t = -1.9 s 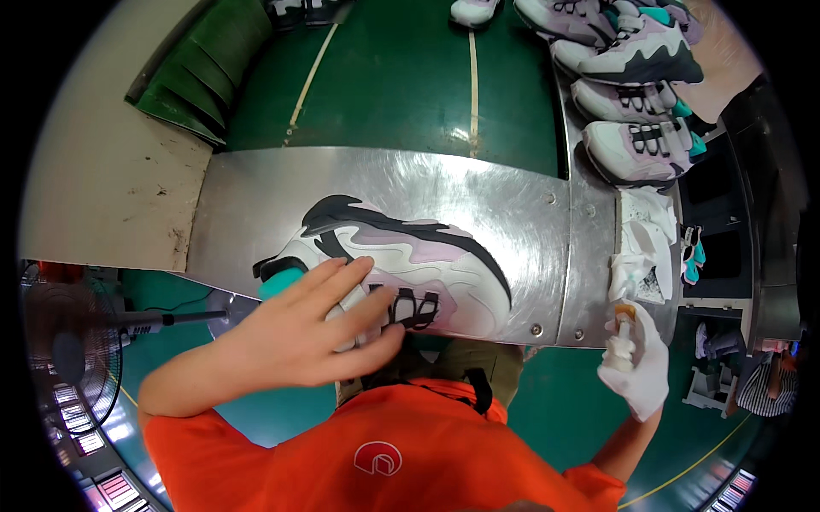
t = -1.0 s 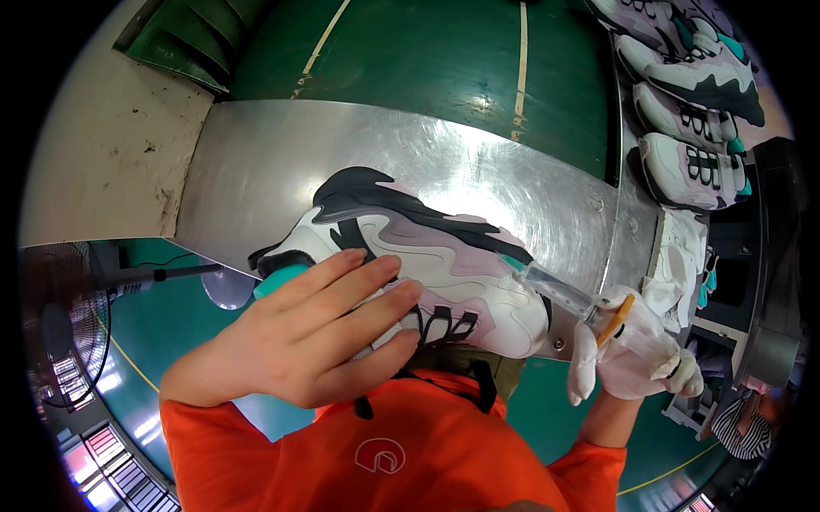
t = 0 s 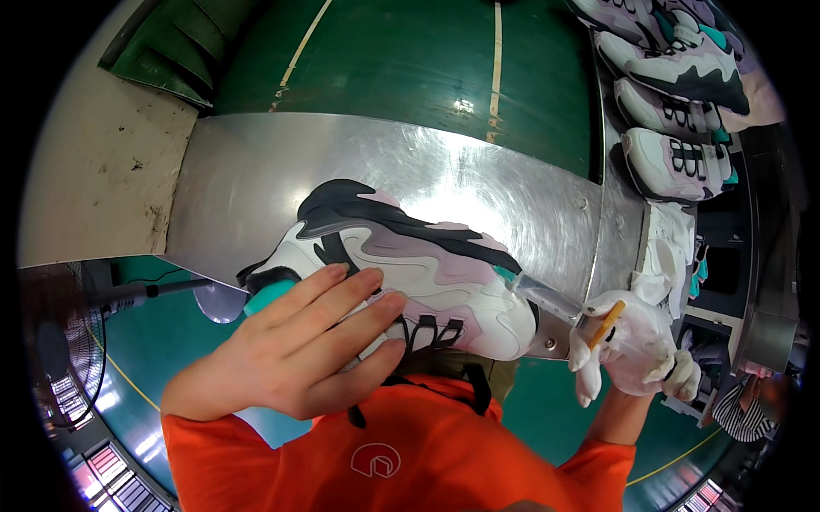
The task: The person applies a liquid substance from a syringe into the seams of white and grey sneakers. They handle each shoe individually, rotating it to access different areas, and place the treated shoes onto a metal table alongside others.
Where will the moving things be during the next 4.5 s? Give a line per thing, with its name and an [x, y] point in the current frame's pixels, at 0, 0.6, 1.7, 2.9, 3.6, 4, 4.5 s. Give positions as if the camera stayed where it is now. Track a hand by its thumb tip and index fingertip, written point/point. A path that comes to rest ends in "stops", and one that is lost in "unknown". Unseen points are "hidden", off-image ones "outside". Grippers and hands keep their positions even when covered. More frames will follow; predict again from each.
clear syringe with green tip: [564, 307] [574, 330] [570, 371] [491, 345] [640, 335] [690, 329] [712, 304]
white, lilac and grey sneaker: [397, 275] [412, 277] [412, 305] [455, 258] [418, 289] [515, 325] [530, 299]
left hand: [371, 350]/[383, 343] [365, 344]/[378, 336] [373, 369]/[380, 368] [388, 322]/[413, 232] [520, 309]/[549, 225] [588, 270]/[622, 155] [604, 248]/[637, 151]
right hand: [654, 373]/[587, 304] [651, 388]/[592, 325] [598, 413]/[586, 375] [455, 423]/[487, 364] [596, 373]/[637, 323] [702, 401]/[704, 318] [734, 381]/[725, 326]

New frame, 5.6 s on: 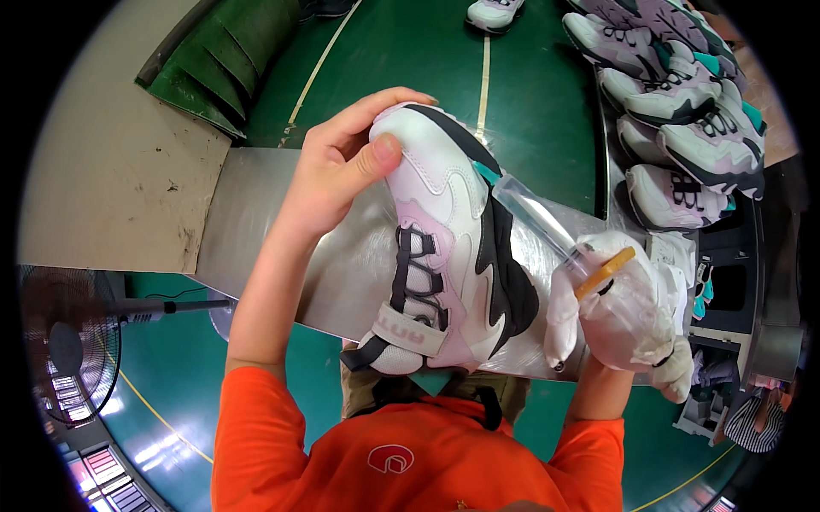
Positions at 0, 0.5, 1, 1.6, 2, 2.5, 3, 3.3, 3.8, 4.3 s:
clear syringe with green tip: [564, 243] [654, 229] [571, 302] [577, 310] [566, 314] [642, 320] [635, 322] [635, 328] [633, 298] [618, 326]
white, lilac and grey sneaker: [442, 250] [424, 237] [447, 225] [476, 268] [487, 274] [505, 245] [508, 21] [523, 13] [507, 26] [507, 26]
white, lilac and grey sneaker: [715, 143] [715, 143] [715, 143] [715, 143] [715, 143] [715, 143] [715, 143] [715, 143] [712, 139] [430, 257]
left hand: [405, 147]/[423, 103] [337, 195]/[337, 198] [473, 225]/[432, 183] [503, 259]/[460, 205] [516, 274]/[474, 219] [530, 228]/[486, 180] [535, 8]/outside [540, 42]/[524, 15] [673, 124]/[671, 133] [405, 309]/[422, 291]
right hand: [624, 279]/[561, 242] [674, 275]/[656, 222] [508, 370]/[541, 310] [513, 371]/[528, 325] [503, 383]/[510, 346] [551, 352]/[592, 325] [566, 340]/[640, 325] [570, 342]/[633, 321] [584, 311]/[633, 288] [566, 349]/[613, 315]

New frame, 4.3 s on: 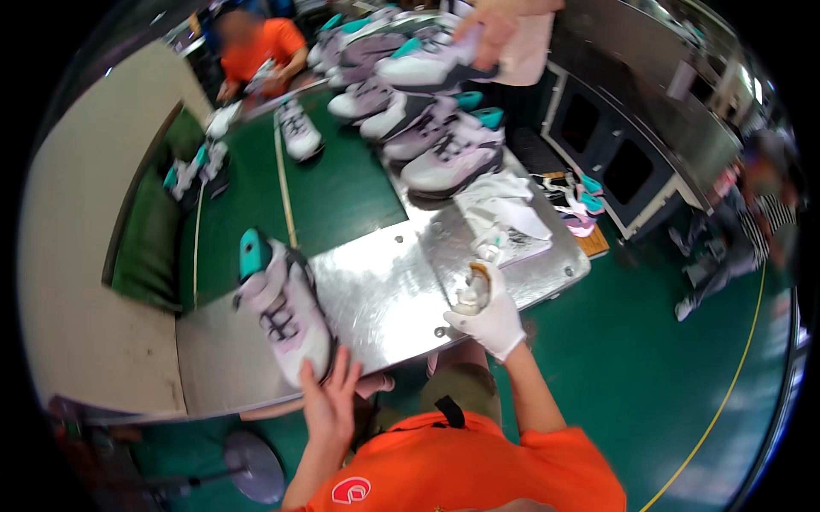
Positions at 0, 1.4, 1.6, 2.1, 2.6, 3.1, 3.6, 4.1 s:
clear syringe with green tip: [479, 273] [369, 304] [369, 306] [543, 246] [565, 271] [514, 283] [389, 298] [384, 300]
white, lilac and grey sneaker: [288, 311] [285, 349] [283, 350] [297, 334] [306, 327] [288, 341] [284, 338] [280, 341]
left hand: [307, 357]/[324, 346] [303, 398]/[298, 394] [301, 399]/[296, 395] [301, 384]/[288, 377] [303, 379]/[280, 366] [291, 382]/[276, 368] [279, 376]/[279, 369] [277, 381]/[279, 367]
right hand: [448, 318]/[472, 269] [424, 282]/[379, 294] [435, 280]/[374, 292] [601, 260]/[578, 257] [629, 298]/[604, 290] [522, 308]/[513, 269] [443, 271]/[396, 284] [442, 267]/[392, 292]

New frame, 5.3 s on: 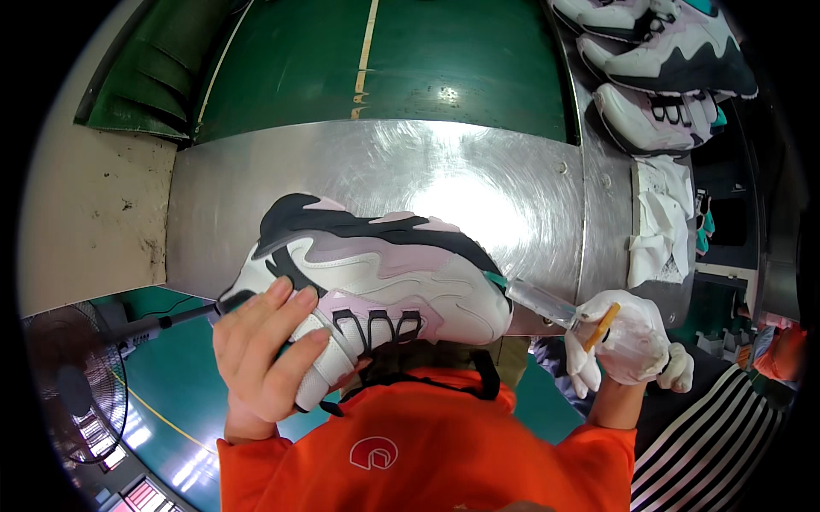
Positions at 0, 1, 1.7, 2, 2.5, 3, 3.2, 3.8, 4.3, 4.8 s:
clear syringe with green tip: [561, 312] [560, 345] [532, 343] [507, 331] [487, 328] [637, 319] [487, 191] [453, 163] [586, 148] [646, 273]
white, lilac and grey sneaker: [372, 282] [398, 294] [435, 269] [431, 240] [455, 257] [450, 273] [406, 276] [378, 217] [403, 218] [418, 212]
left hand: [326, 345]/[320, 332] [374, 358]/[349, 357] [389, 326]/[355, 281] [393, 278]/[360, 211] [480, 300]/[497, 206] [547, 244]/[556, 126] [325, 175]/[365, 69] [284, 135]/[316, 93] [297, 131]/[317, 103] [373, 264]/[335, 176]
right hand: [661, 374]/[573, 307] [617, 425]/[562, 341] [506, 425]/[526, 401] [479, 422]/[499, 350] [465, 410]/[473, 350] [634, 424]/[620, 342] [617, 343]/[527, 165] [588, 232]/[463, 163] [646, 268]/[602, 160] [601, 277]/[666, 250]

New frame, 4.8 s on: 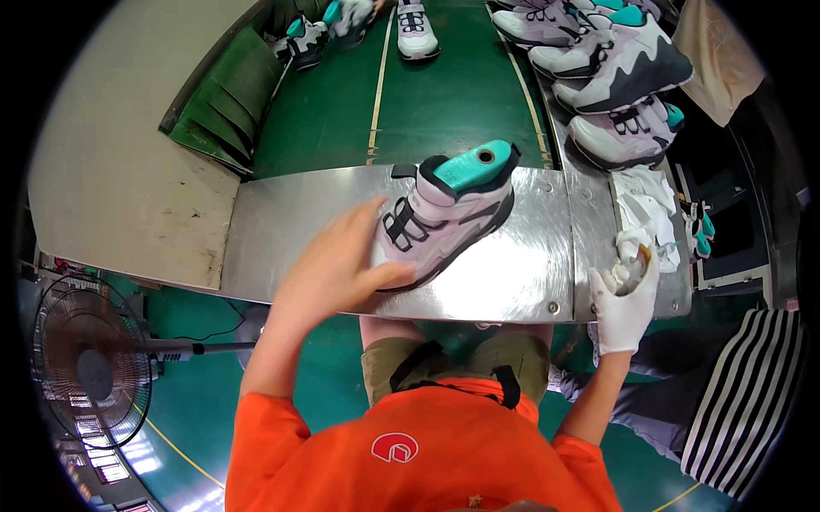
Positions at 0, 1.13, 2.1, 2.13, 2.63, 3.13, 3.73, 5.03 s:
clear syringe with green tip: [634, 262] [633, 282] stops
white, lilac and grey sneaker: [442, 218] [468, 166] [496, 156] [495, 158] [485, 168] [511, 155] [509, 149] [448, 32]
left hand: [411, 255]/[385, 195] [473, 128]/[453, 105] [506, 121]/[475, 98] [505, 122]/[474, 98] [482, 152]/[446, 120] [522, 125]/[492, 100] [527, 117]/[491, 106] [580, 56]/[572, 61]
right hand: [596, 273]/[648, 239] [515, 278]/[522, 228] [558, 219]/[573, 210] [560, 219]/[574, 209] [534, 235]/[554, 195] [578, 221]/[570, 194] [548, 170]/[560, 150] [597, 305]/[641, 276]

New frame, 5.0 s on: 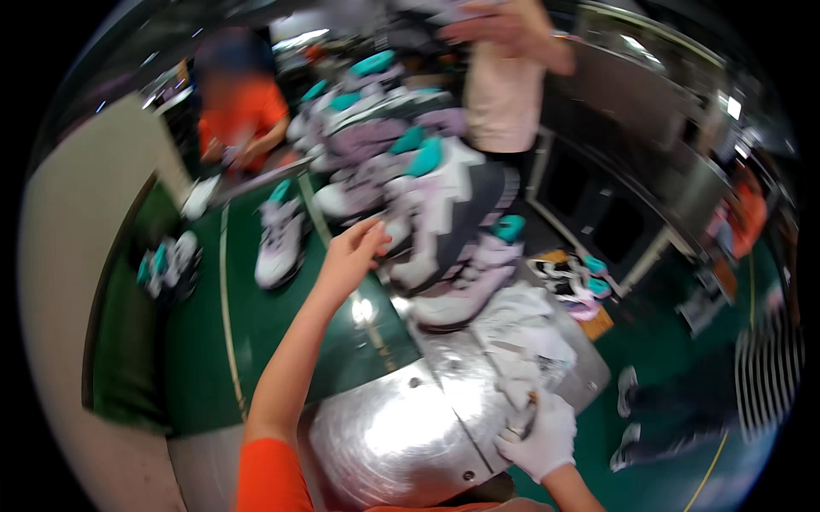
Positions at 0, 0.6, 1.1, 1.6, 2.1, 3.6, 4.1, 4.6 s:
clear syringe with green tip: [529, 407] [494, 394] [510, 403] [551, 406] [530, 408] [489, 443] [566, 378] [555, 387]
white, lilac and grey sneaker: [448, 211] [423, 212] [296, 466] [340, 486] [332, 507] [344, 495] stops
left hand: [382, 227]/[382, 226] [433, 212]/[379, 187] [289, 457]/[252, 458] [283, 466]/[309, 443] outside outside outside outside
right hand: [507, 437]/[535, 389] [460, 451]/[480, 401] [481, 454]/[500, 396] [598, 432]/[575, 406] [541, 456]/[534, 386] [611, 438]/[584, 447] [629, 393]/[583, 372] [626, 393]/[575, 379]

